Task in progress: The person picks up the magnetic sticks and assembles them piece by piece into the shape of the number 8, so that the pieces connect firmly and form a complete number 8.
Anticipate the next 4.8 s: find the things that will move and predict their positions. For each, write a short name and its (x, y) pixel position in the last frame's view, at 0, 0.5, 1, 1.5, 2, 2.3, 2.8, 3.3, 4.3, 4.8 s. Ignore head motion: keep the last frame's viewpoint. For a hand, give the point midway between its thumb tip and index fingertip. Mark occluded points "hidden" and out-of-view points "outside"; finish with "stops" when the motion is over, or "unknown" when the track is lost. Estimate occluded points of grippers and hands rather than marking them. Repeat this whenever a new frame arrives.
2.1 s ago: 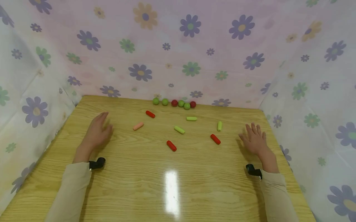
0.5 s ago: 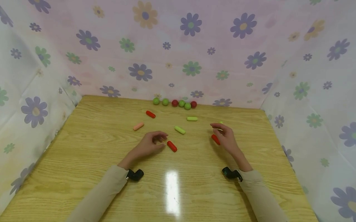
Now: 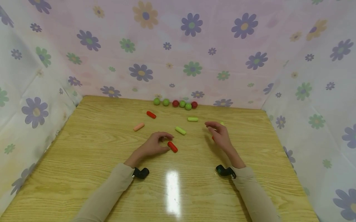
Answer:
red magnetic stick: (172, 147) (174, 145) (172, 143) (169, 130) (170, 119) (171, 118) stops
red magnetic ball: (194, 105) (194, 105) (194, 105) (194, 105) (194, 105) (194, 105) (194, 105) (195, 105) (200, 105) (204, 108)
left hand: (175, 144) (177, 146) (174, 143) (172, 131) (172, 121) (173, 119) (171, 116) stops
right hand: (210, 125) (208, 124) (206, 121) (206, 114) (203, 107) (201, 106) (200, 103) (198, 103) (205, 103) (208, 105)

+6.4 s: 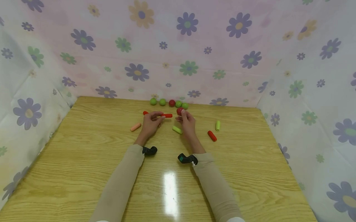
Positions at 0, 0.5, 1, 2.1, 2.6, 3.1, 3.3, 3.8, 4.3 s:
red magnetic ball: (180, 112) (176, 114) (177, 115) (177, 117) stops
left hand: (168, 116) (167, 116) (167, 116) (168, 117) (168, 118) (166, 116) (164, 113) (163, 109) (157, 102)
right hand: (184, 111) (181, 113) (181, 114) (180, 116) (180, 118) stops

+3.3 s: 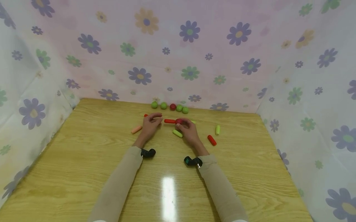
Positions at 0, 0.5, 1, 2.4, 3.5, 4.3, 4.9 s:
green magnetic ball: (154, 105) (154, 105) (155, 105) (159, 108) (160, 114) (161, 117) (161, 118)
left hand: (165, 116) (164, 112) (159, 105) (161, 106) (163, 113) (164, 117) (165, 118)

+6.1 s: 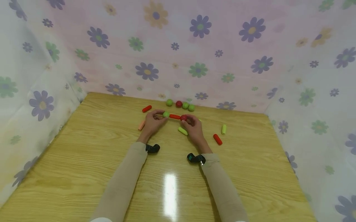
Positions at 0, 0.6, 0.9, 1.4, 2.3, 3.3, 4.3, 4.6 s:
peach magnetic stick: (141, 126) (141, 126) (141, 126) (141, 126) (141, 126) (143, 126) (158, 125) (166, 124)
left hand: (169, 115) (170, 116) (171, 117) (171, 116) (165, 111) (146, 126) (160, 124) (168, 124)

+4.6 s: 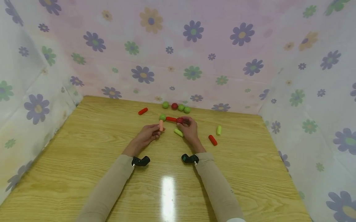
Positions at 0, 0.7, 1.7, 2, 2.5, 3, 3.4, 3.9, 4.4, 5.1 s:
left hand: (164, 125) (164, 125) (164, 125) (164, 125) (165, 127) (165, 129) (163, 131) (158, 132) (155, 125) (160, 114)
right hand: (183, 121) (182, 121) (183, 120) (183, 120) (183, 120) (184, 120) (184, 120) (185, 120) (187, 120) (172, 128)

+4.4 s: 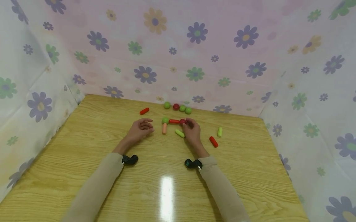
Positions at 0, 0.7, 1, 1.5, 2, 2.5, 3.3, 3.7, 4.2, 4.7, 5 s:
green magnetic ball: (167, 105) (167, 105) (167, 105) (167, 105) (168, 105) (164, 107) (157, 114) (157, 117) (158, 122) (160, 128) (162, 130)
left hand: (156, 125) (162, 115) (163, 112) (166, 106) (172, 104) (168, 106) (159, 112) (159, 117) (161, 121) (163, 128) (165, 131)
right hand: (188, 121) (174, 129) (171, 131) (170, 130) (170, 129) (170, 129) (166, 131) (167, 131) (168, 129) (168, 127) (169, 126)

